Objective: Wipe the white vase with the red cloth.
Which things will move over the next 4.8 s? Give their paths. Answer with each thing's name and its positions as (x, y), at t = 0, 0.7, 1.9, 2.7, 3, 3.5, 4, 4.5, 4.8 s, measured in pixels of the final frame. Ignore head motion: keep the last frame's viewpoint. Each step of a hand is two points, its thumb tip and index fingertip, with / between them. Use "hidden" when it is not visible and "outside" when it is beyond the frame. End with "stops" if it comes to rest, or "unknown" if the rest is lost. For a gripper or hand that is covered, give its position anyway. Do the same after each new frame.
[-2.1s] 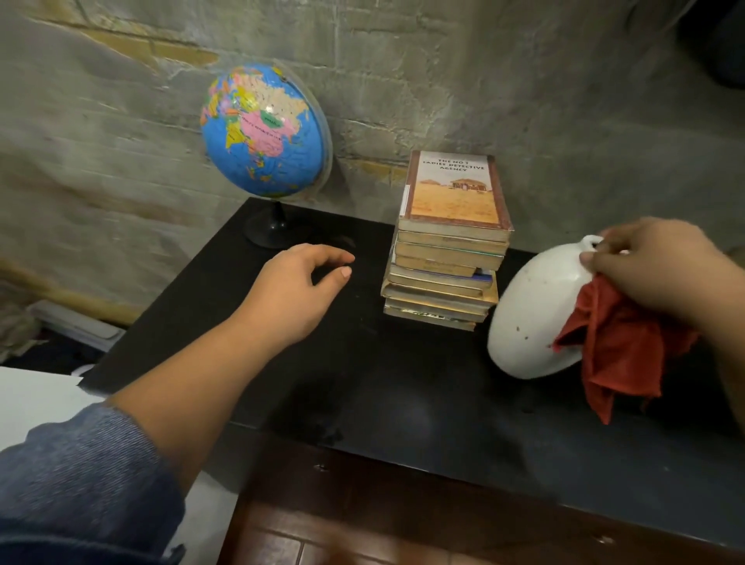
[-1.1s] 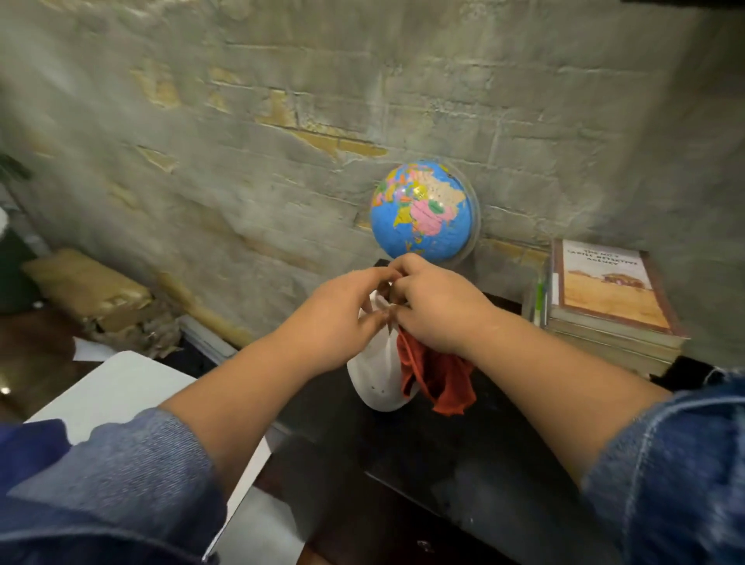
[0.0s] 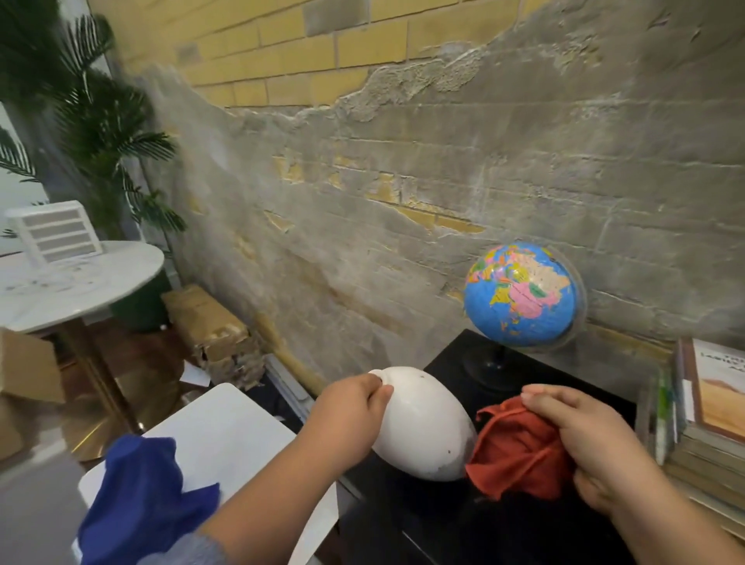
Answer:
white ceramic vase: (421, 424) (400, 436) (416, 441) (412, 443) (415, 442) (410, 467) (412, 464) (422, 456) (423, 454)
red cloth: (520, 452) (442, 450) (484, 499) (484, 504) (486, 517) (492, 532) (460, 525) (476, 527) (472, 529)
left hand: (387, 379)/(387, 385) (374, 412)/(371, 423) (384, 427)/(370, 449) (370, 434)/(357, 454) (372, 431)/(361, 451) (342, 427)/(343, 427) (350, 437)/(358, 462) (370, 442)/(382, 465) (378, 448)/(387, 473)
right hand: (518, 400)/(516, 392) (430, 442)/(427, 390) (469, 430)/(456, 415) (472, 445)/(463, 426) (478, 452)/(470, 429) (488, 474)/(477, 446) (450, 470)/(443, 452) (474, 460)/(471, 417) (470, 458)/(463, 417)

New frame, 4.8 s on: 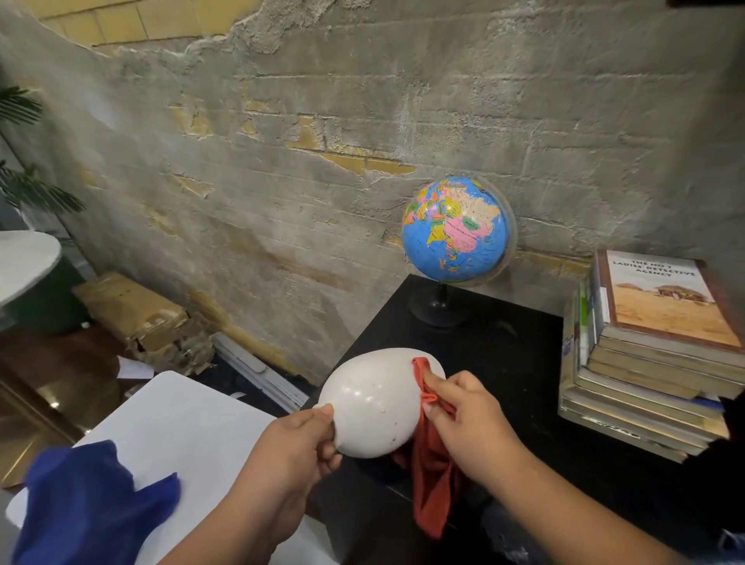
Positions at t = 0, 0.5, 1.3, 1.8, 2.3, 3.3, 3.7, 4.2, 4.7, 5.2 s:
white ceramic vase: (377, 401) (393, 384) (390, 397) (385, 419) (389, 410) (377, 420) (378, 419) (390, 410) (388, 426) (397, 428)
red cloth: (431, 458) (369, 404) (421, 412) (466, 446) (465, 442) (424, 480) (420, 475) (370, 446) (416, 477) (443, 496)
left hand: (331, 404)/(343, 426) (355, 393)/(386, 409) (374, 429)/(378, 414) (334, 438)/(338, 419) (337, 419)/(342, 437) (330, 436)/(348, 441) (338, 441)/(352, 450) (355, 441)/(377, 446) (333, 430)/(341, 453) (350, 440)/(351, 443)
right hand: (423, 395)/(412, 358) (372, 420)/(354, 368) (403, 387)/(382, 356) (444, 387)/(431, 367) (454, 390)/(441, 369) (415, 412)/(408, 374) (410, 431)/(395, 388) (377, 471)/(344, 426) (399, 422)/(376, 384) (442, 424)/(433, 384)

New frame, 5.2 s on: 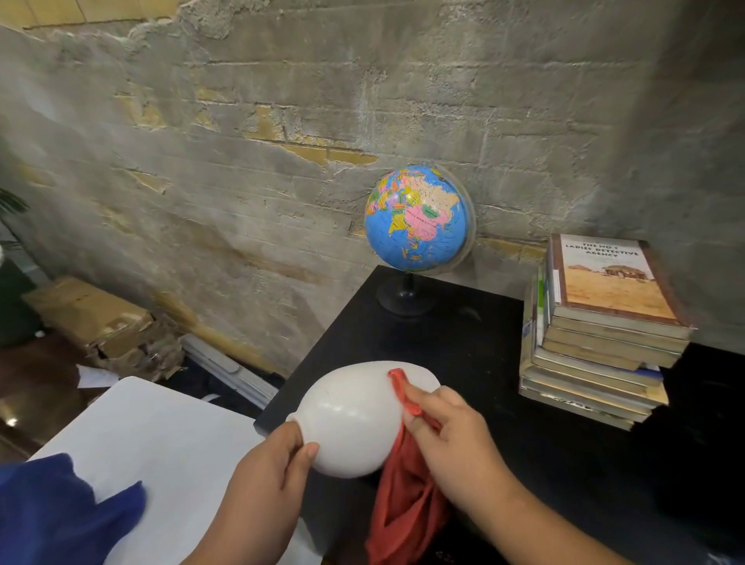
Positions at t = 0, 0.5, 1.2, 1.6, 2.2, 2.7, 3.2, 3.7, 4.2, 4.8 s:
white ceramic vase: (360, 417) (368, 403) (371, 399) (372, 399) (369, 407) (382, 398) (382, 408) (377, 411) (372, 416) (378, 412)
red cloth: (405, 480) (432, 455) (437, 449) (439, 448) (410, 464) (358, 397) (414, 475) (440, 462) (435, 464) (456, 458)
left hand: (312, 432)/(314, 435) (322, 403)/(326, 432) (321, 402)/(319, 427) (327, 403)/(313, 431) (328, 417)/(324, 440) (341, 413)/(335, 434) (351, 429)/(333, 450) (323, 427)/(321, 457) (323, 441)/(320, 455) (324, 417)/(334, 424)
right hand: (404, 410)/(394, 372) (430, 389)/(423, 364) (435, 386)/(429, 360) (431, 381)/(424, 354) (407, 399)/(400, 349) (370, 416)/(341, 359) (405, 389)/(382, 344) (442, 395)/(440, 361) (427, 392)/(418, 360) (446, 389)/(435, 361)

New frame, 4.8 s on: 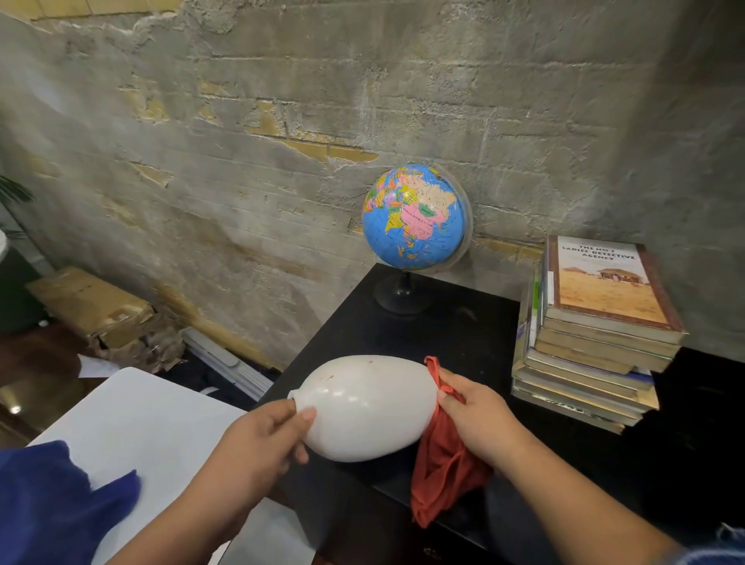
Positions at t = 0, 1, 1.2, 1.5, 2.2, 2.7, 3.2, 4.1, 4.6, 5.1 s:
white ceramic vase: (367, 408) (363, 413) (359, 413) (362, 414) (382, 399) (367, 406) (383, 398) (371, 407) (365, 412) (362, 413)
red cloth: (445, 457) (441, 458) (419, 472) (424, 469) (357, 391) (384, 415) (374, 420) (420, 473) (421, 475) (428, 468)
left hand: (313, 411)/(322, 419) (301, 409)/(312, 430) (302, 410)/(314, 429) (311, 413)/(318, 435) (339, 398)/(341, 425) (340, 399)/(339, 430) (309, 427)/(340, 432) (321, 416)/(325, 440) (306, 413)/(313, 433) (307, 414)/(315, 434)
right hand: (437, 388)/(428, 360) (429, 383)/(421, 357) (409, 390)/(398, 361) (406, 385)/(394, 354) (353, 411)/(330, 346) (377, 391)/(352, 338) (380, 434)/(340, 400) (425, 389)/(423, 347) (433, 410)/(432, 373) (422, 396)/(419, 358)

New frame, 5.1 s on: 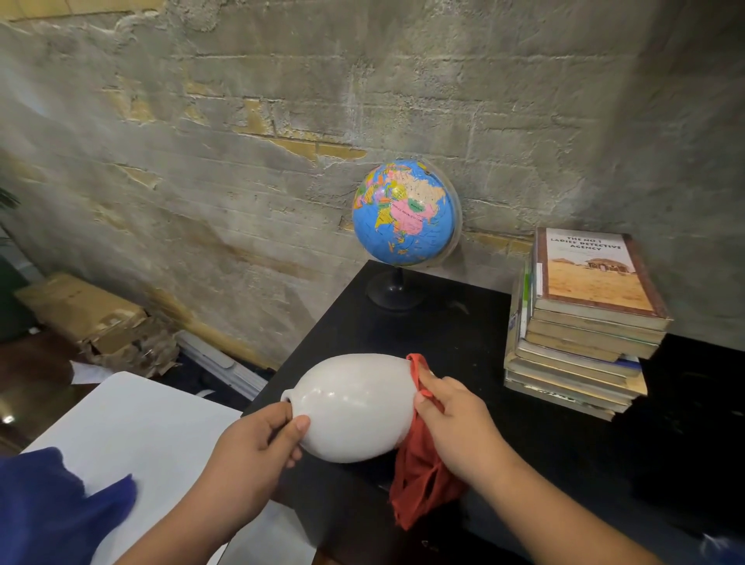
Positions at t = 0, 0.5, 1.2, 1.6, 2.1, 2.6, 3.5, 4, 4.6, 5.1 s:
white ceramic vase: (355, 408) (368, 395) (363, 399) (373, 395) (367, 392) (360, 393) (373, 406) (361, 393) (357, 396) (371, 392)
red cloth: (423, 460) (388, 464) (409, 451) (364, 442) (338, 402) (345, 435) (314, 366) (373, 402) (376, 382) (341, 386)
left hand: (300, 411)/(309, 431) (327, 404)/(328, 424) (343, 405)/(329, 422) (315, 435)/(339, 427) (304, 376)/(343, 411) (295, 386)/(330, 412) (334, 420)/(345, 421) (306, 429)/(336, 412) (304, 426)/(328, 408) (312, 432)/(339, 420)
right hand: (415, 389)/(411, 352) (385, 386)/(381, 328) (388, 357)/(366, 316) (382, 485)/(339, 460) (350, 443)/(317, 407) (359, 464)/(328, 435) (318, 370)/(302, 350) (377, 432)/(360, 411) (369, 403)/(351, 359) (341, 412)/(325, 370)

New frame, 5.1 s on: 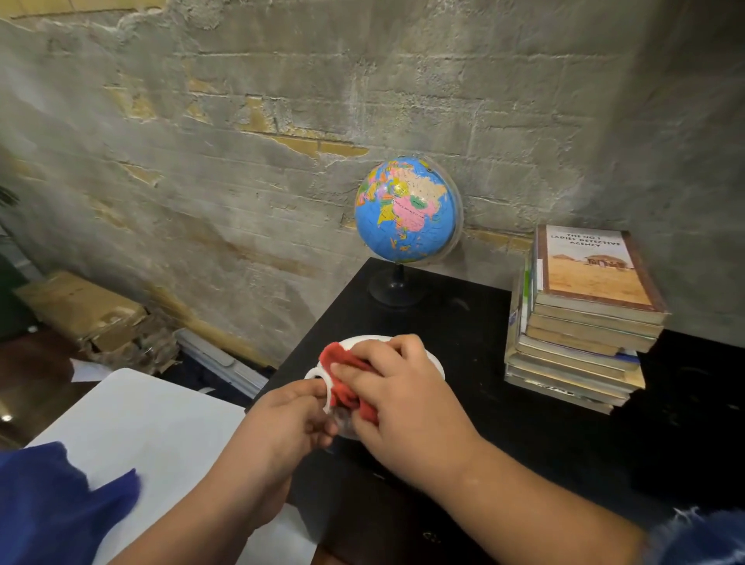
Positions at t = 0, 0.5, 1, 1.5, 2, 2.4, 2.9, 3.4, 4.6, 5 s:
white ceramic vase: (375, 384) (371, 388) (363, 393) (361, 399) (347, 389) (354, 393) (360, 403) (360, 401) (343, 396) (382, 347)
red cloth: (346, 377) (409, 391) (412, 429) (441, 403) (407, 409) (407, 417) (438, 410) (417, 392) (399, 402) (407, 453)
left hand: (317, 423)/(344, 412) (320, 381)/(335, 396) (319, 415)/(309, 437) (315, 431)/(308, 436) (300, 392)/(312, 404) (313, 421)/(303, 439) (326, 439)/(309, 446) (333, 442)/(307, 454) (308, 428)/(304, 426) (370, 339)/(341, 358)
right hand: (347, 403)/(330, 362) (405, 407)/(395, 364) (402, 428)/(400, 384) (428, 382)/(424, 371) (402, 407)/(389, 368) (400, 410)/(404, 353) (424, 392)/(414, 361) (407, 378)/(396, 342) (395, 388)/(392, 359) (398, 418)/(401, 392)

